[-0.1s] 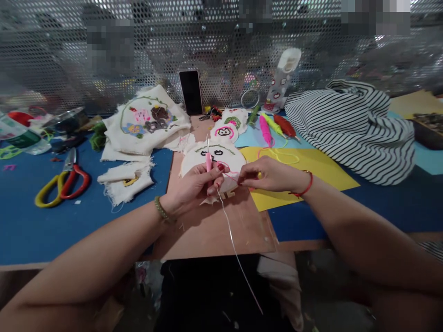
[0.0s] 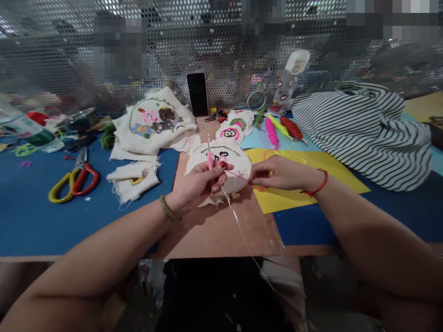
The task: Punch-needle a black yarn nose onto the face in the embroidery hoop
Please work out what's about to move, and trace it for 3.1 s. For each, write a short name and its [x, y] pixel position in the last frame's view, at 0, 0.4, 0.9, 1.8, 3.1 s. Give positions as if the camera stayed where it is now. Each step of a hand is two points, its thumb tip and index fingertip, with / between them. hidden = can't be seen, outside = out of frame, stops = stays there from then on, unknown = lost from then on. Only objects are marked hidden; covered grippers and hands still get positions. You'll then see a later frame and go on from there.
pink punch needle: [211, 160] [226, 176] [226, 172] [176, 146] [174, 151]
pink yarn strand: [249, 182] [255, 188] [259, 193] [257, 190] [257, 174]
thin wire threader: [239, 228] [228, 218] [225, 210] hidden hidden
left hand: [228, 165]/[229, 172] [245, 188]/[241, 199] [241, 181]/[239, 194] [189, 141]/[196, 139] [182, 136]/[180, 131]
right hand: [250, 183]/[250, 188] [241, 176]/[224, 159] [237, 171]/[232, 171] [249, 180]/[236, 164] [268, 135]/[274, 143]

